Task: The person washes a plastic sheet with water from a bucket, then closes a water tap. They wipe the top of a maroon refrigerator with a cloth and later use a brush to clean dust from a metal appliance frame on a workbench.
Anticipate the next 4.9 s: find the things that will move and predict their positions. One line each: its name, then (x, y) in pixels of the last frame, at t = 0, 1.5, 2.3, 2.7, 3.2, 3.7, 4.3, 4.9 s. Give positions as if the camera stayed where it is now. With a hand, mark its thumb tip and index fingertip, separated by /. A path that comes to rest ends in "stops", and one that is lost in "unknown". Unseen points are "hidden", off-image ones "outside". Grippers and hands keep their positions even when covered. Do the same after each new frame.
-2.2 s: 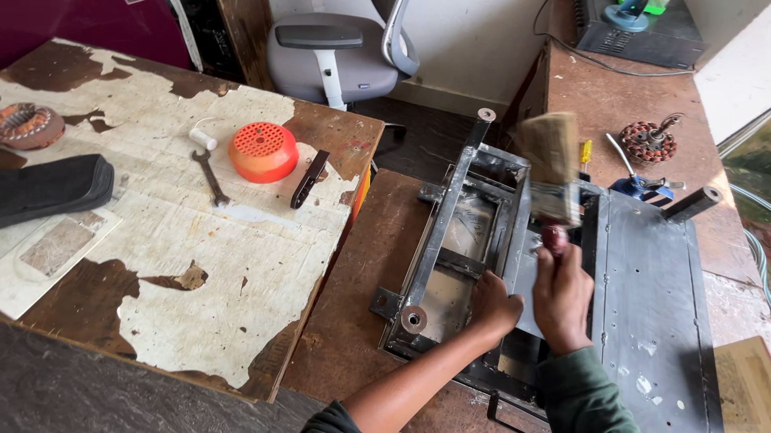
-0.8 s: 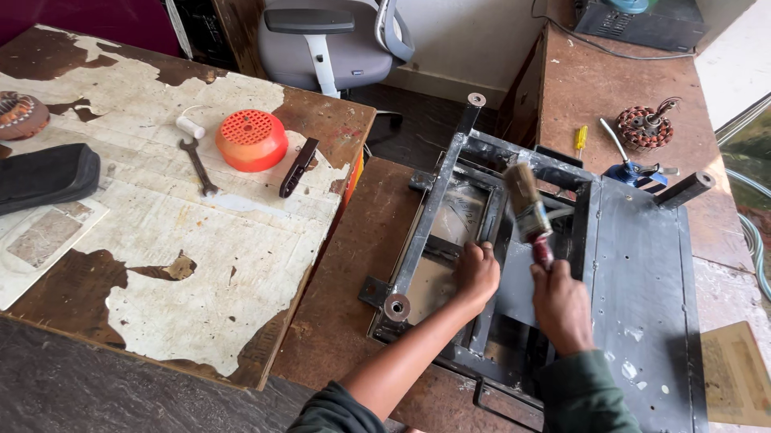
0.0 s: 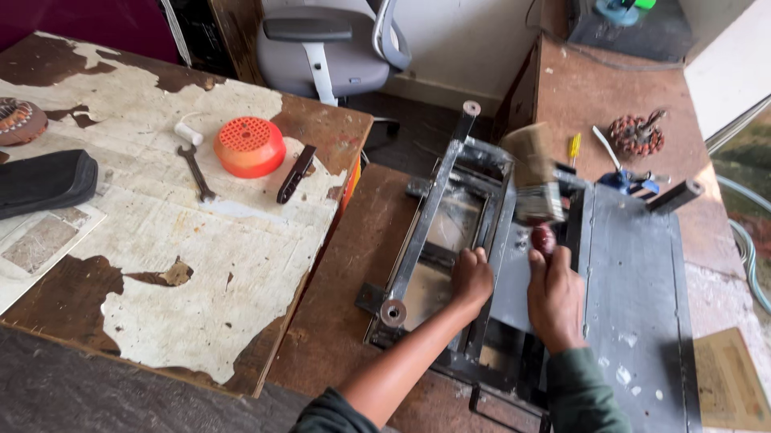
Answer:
paintbrush with dark red handle: (538, 203) (507, 238) (507, 229) (503, 232) (560, 205) (557, 215) (512, 226) (499, 242)
left hand: (479, 247)/(477, 259) (461, 231)/(466, 244) (455, 239)/(457, 251) (487, 243)/(480, 261) (515, 283)/(485, 263) (497, 294)/(476, 275) (495, 302)/(476, 270) (505, 292)/(482, 262)
right hand: (529, 255)/(540, 266) (508, 280)/(521, 292) (505, 268)/(518, 278) (508, 279)/(526, 287) (550, 266)/(560, 276) (543, 269)/(554, 270) (524, 268)/(544, 281) (489, 304)/(506, 301)

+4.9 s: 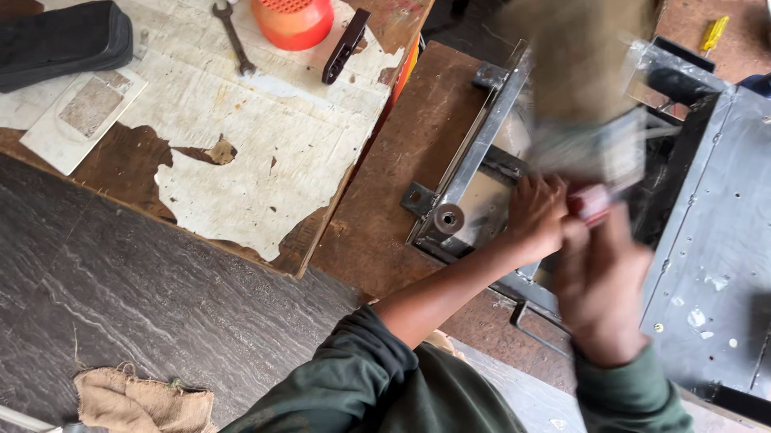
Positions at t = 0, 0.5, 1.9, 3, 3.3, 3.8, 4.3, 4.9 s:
paintbrush with dark red handle: (587, 150) (477, 190) (478, 187) (433, 224) (634, 0) outside outside outside
right hand: (556, 221)/(576, 221) (506, 246)/(529, 237) (498, 259)/(518, 253) (483, 268)/(499, 255) (600, 128)/(610, 125) (613, 26)/(627, 33) outside outside

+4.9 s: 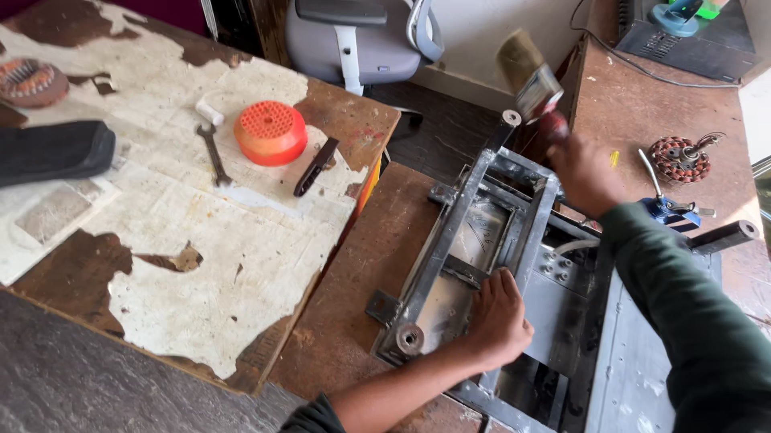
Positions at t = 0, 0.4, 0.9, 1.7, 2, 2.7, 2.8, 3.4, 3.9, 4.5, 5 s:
paintbrush with dark red handle: (538, 95) (551, 70) outside (531, 98) (530, 120) (512, 196) (501, 193) (505, 199) (488, 204) (487, 202) (497, 200)
right hand: (559, 130)/(566, 131) (558, 127)/(572, 129) (605, 91)/(605, 97) (538, 141)/(554, 142) (573, 167)/(576, 166) (532, 212)/(535, 207) (522, 211)/(524, 206) (531, 205)/(533, 201) (513, 203)/(515, 206) (510, 210)/(516, 200) (509, 197)/(510, 194)

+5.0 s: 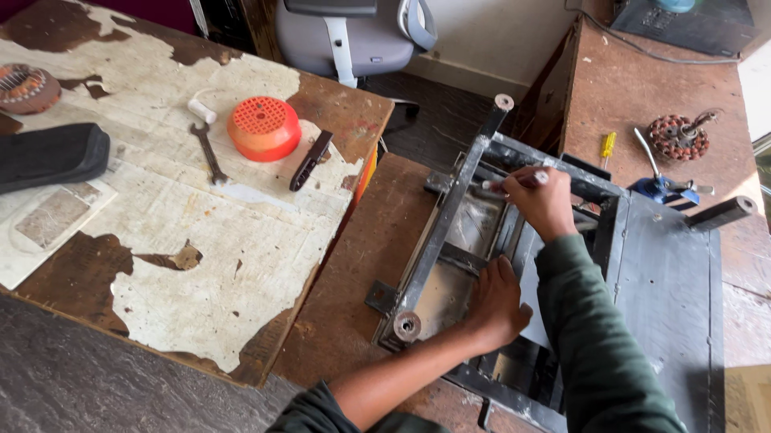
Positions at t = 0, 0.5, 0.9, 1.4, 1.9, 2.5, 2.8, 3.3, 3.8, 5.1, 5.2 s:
paintbrush with dark red handle: (494, 186) (483, 209) (488, 195) (566, 104) (524, 121) (519, 103) (587, 42) (513, 91) (578, 48) (593, 30) (517, 92)
left hand: (524, 309)/(502, 259) (522, 307)/(502, 258) (518, 307)/(500, 257) (525, 297)/(501, 256) (541, 259)/(503, 231) (517, 205)/(508, 193) (480, 182)/(454, 151) (464, 171)/(449, 157) (462, 168)/(450, 160) (466, 175)/(453, 165) (465, 176)/(454, 167)
right hand: (505, 183)/(507, 180) (502, 198)/(502, 193) (495, 193)/(495, 188) (574, 137)/(585, 121) (518, 196)/(526, 148) (521, 155)/(536, 152) (550, 132)/(548, 140) (521, 135)/(535, 136) (546, 131)/(553, 142) (547, 119)/(555, 126) (515, 141)/(527, 149)

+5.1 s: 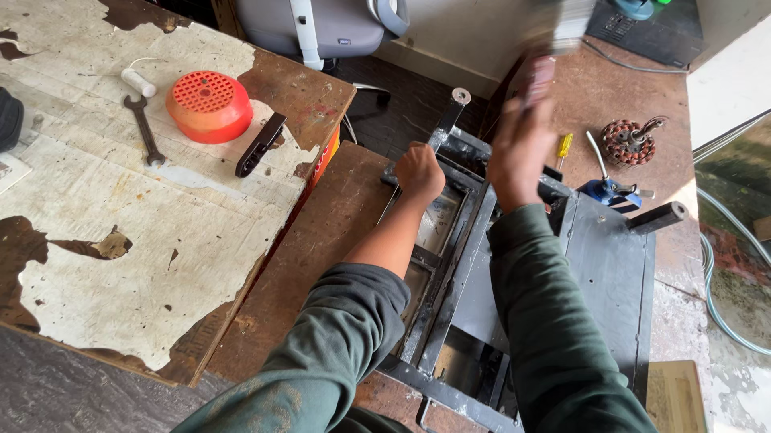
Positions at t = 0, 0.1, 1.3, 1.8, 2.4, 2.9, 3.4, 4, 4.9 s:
paintbrush with dark red handle: (553, 29) (479, 87) (473, 93) (498, 79) (514, 67) (497, 85) (478, 92) (519, 170) (540, 208)
left hand: (427, 168)/(415, 157) (427, 169)/(416, 159) (425, 167)/(418, 161) (422, 169)/(416, 160) (427, 169)/(417, 158) (426, 167)/(418, 160) (428, 166)/(418, 157) (447, 160)/(423, 160) (429, 164)/(421, 159)
right hand: (506, 117)/(513, 124) (475, 136)/(487, 145) (466, 153)/(482, 158) (477, 141)/(489, 151) (494, 134)/(503, 149) (478, 143)/(490, 155) (482, 145)/(495, 164) (535, 221)/(540, 196) (583, 215)/(572, 218)

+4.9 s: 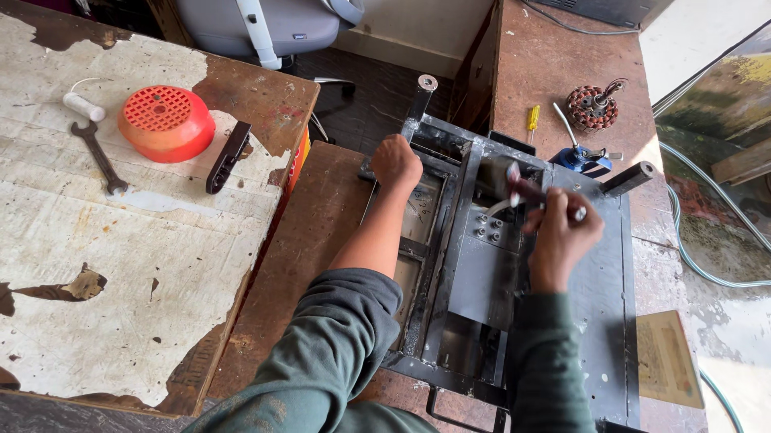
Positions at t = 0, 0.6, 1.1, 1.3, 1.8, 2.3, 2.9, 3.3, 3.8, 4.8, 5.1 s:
paintbrush with dark red handle: (518, 184) (514, 170) (546, 257) (534, 279) (497, 167) (446, 197) (453, 196) (459, 154) (477, 160) (530, 153) (454, 175)
left hand: (404, 153)/(395, 149) (404, 155)/(398, 151) (404, 154)/(398, 150) (403, 156)/(399, 153) (406, 158)/(402, 154) (409, 159)/(410, 160) (405, 159)/(406, 159) (405, 164)/(404, 160) (403, 159)/(405, 159) stops
right hand: (560, 186)/(549, 190) (558, 167)/(549, 168) (603, 212)/(599, 224) (591, 226)/(586, 243) (494, 186)/(492, 172) (440, 192)/(445, 183) (444, 189)/(447, 184) (452, 179)/(458, 165) (480, 189)/(474, 181) (524, 174)/(516, 168) (471, 184)/(469, 175)

